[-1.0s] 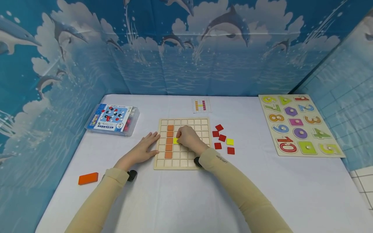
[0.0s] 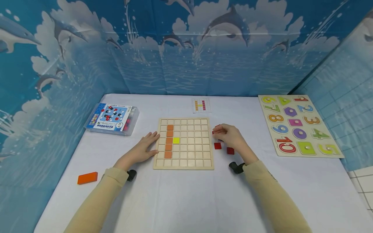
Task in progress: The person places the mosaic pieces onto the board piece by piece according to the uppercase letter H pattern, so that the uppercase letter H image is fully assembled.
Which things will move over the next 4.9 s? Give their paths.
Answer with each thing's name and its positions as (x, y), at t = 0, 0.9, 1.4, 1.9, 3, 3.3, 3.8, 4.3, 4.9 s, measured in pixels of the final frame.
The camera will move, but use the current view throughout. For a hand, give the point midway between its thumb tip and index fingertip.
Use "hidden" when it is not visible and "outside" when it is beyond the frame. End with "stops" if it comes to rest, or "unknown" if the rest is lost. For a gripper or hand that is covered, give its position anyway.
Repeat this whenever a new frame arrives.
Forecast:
yellow square tile: (230, 142) (230, 142) (230, 142) (230, 141) (228, 141) (219, 135) (194, 135) (185, 138) (184, 140)
right hand: (219, 133) (236, 134) (236, 137) (234, 140) (235, 139) (226, 134) (201, 133) (191, 136) (190, 139)

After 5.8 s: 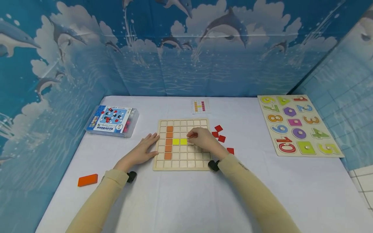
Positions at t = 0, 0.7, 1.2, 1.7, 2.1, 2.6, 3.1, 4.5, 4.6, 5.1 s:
red square tile: (231, 151) (231, 151) (231, 151) (231, 151) (230, 151) (231, 151) (228, 149) (192, 128) stops
right hand: (194, 139) (235, 141) (235, 144) (234, 148) (235, 150) (236, 152) (233, 148) (197, 126) stops

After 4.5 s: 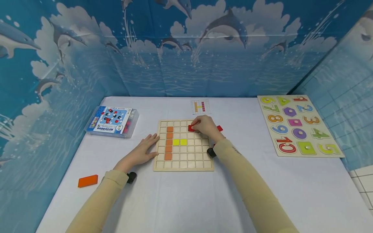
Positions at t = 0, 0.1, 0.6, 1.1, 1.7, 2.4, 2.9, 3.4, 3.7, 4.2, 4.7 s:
red square tile: (221, 139) (221, 139) (221, 139) (221, 139) (221, 139) (221, 139) (221, 139) (221, 139) (223, 139) (225, 138) (209, 131)
right hand: (197, 127) (197, 127) (196, 128) (206, 127) (226, 132) (227, 134) (226, 137) (226, 139) (229, 139) (232, 136) (215, 129)

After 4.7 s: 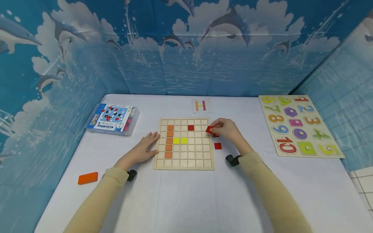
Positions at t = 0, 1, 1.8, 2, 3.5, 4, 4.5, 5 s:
red square tile: (210, 130) (192, 134) stops
right hand: (216, 129) (198, 132) (208, 134) (217, 134) (225, 141) (224, 143) (223, 146) (224, 146)

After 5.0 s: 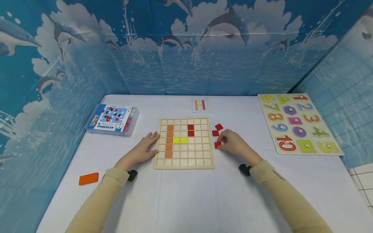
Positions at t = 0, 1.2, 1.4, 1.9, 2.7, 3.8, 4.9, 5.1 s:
red square tile: (217, 145) (198, 137) (194, 136) (191, 139) stops
right hand: (224, 146) (204, 136) (200, 136) (197, 138) (199, 138) (226, 121) (224, 125) (225, 124)

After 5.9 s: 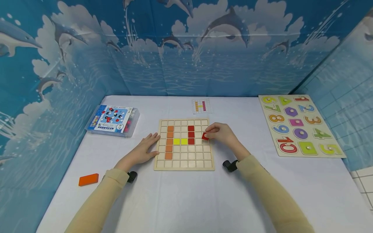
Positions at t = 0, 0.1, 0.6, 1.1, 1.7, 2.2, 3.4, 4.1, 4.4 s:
red square tile: (206, 137) (201, 139) (192, 147) stops
right hand: (211, 133) (208, 136) (198, 146) (198, 148) (205, 141) (222, 129) (221, 132) (221, 135) (223, 136)

